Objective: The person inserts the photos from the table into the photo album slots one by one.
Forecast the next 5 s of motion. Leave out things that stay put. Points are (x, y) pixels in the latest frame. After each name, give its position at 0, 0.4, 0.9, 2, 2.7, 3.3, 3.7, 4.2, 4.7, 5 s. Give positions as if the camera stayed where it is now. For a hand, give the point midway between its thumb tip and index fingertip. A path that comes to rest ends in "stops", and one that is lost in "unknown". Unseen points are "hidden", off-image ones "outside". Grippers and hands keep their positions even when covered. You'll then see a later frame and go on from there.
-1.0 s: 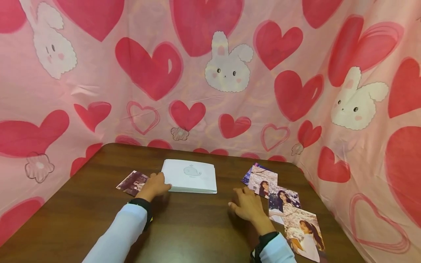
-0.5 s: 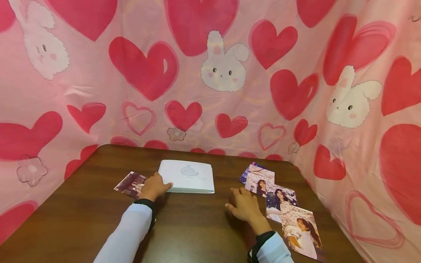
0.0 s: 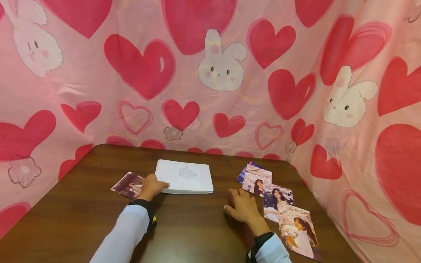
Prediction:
white photo album with whale cover: (184, 177) (185, 178) (186, 175) (199, 212) (200, 224) stops
left hand: (157, 184) (155, 185) (159, 181) (172, 217) (165, 233) (164, 231) (179, 243) stops
right hand: (225, 200) (224, 203) (224, 202) (239, 208) (237, 212) (236, 216) (235, 234) (236, 240) unknown

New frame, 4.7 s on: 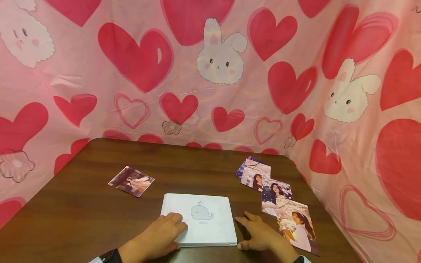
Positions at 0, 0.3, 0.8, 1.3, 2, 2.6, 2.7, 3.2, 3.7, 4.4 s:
white photo album with whale cover: (198, 219) (198, 219) (198, 219) (199, 215) (199, 213) (196, 216) (194, 217) (178, 215) (167, 217) (159, 219)
left hand: (178, 242) (179, 241) (186, 241) (195, 231) (202, 215) (188, 195) (179, 192) (123, 182) (93, 191) (75, 209)

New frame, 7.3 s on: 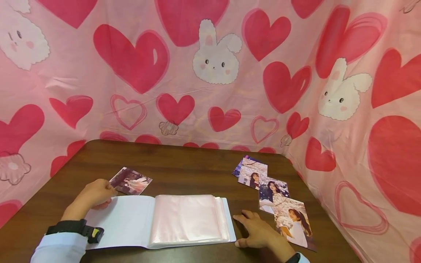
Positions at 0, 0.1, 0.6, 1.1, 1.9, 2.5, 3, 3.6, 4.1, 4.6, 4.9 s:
dark photo of woman in pink dress: (130, 181) (130, 181) (130, 181) (131, 182) (129, 183) (131, 180) (133, 174) (134, 173) (130, 189) (131, 205) (131, 206)
left hand: (109, 196) (110, 193) (111, 183) (112, 187) (110, 187) (107, 181) (112, 175) (112, 178) (107, 194) (108, 208) (108, 210)

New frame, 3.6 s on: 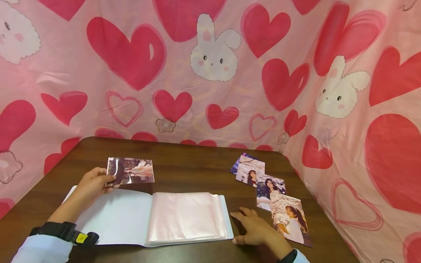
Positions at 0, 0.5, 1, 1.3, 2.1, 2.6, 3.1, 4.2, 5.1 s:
dark photo of woman in pink dress: (130, 171) (127, 187) (127, 203) (128, 205) (134, 209) (133, 211) (140, 211) (157, 212) (171, 213)
left hand: (109, 177) (103, 193) (104, 206) (104, 209) (110, 213) (107, 213) (115, 213) (131, 214) (147, 214)

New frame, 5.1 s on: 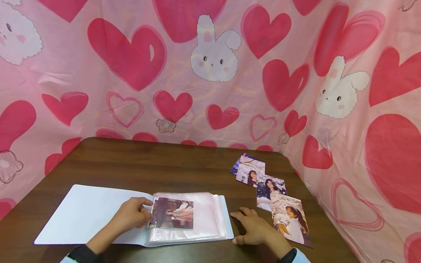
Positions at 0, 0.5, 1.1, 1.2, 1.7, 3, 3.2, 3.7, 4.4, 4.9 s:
white photo album with whale cover: (146, 219) (146, 219) (146, 219) (146, 219) (146, 219) (149, 212) (149, 213) (156, 212) (165, 214) (162, 213)
dark photo of woman in pink dress: (172, 213) (179, 213) (183, 213) (183, 213) (183, 213) (179, 215) (179, 215) (181, 208) (175, 191) (149, 186)
left hand: (147, 214) (153, 214) (157, 216) (157, 217) (167, 232) (158, 237) (158, 236) (163, 230) (158, 217) (136, 192)

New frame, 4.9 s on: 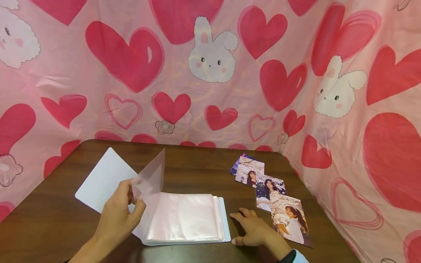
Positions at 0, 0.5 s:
dark photo of woman in pink dress: (147, 188) (138, 195)
left hand: (135, 193) (106, 189)

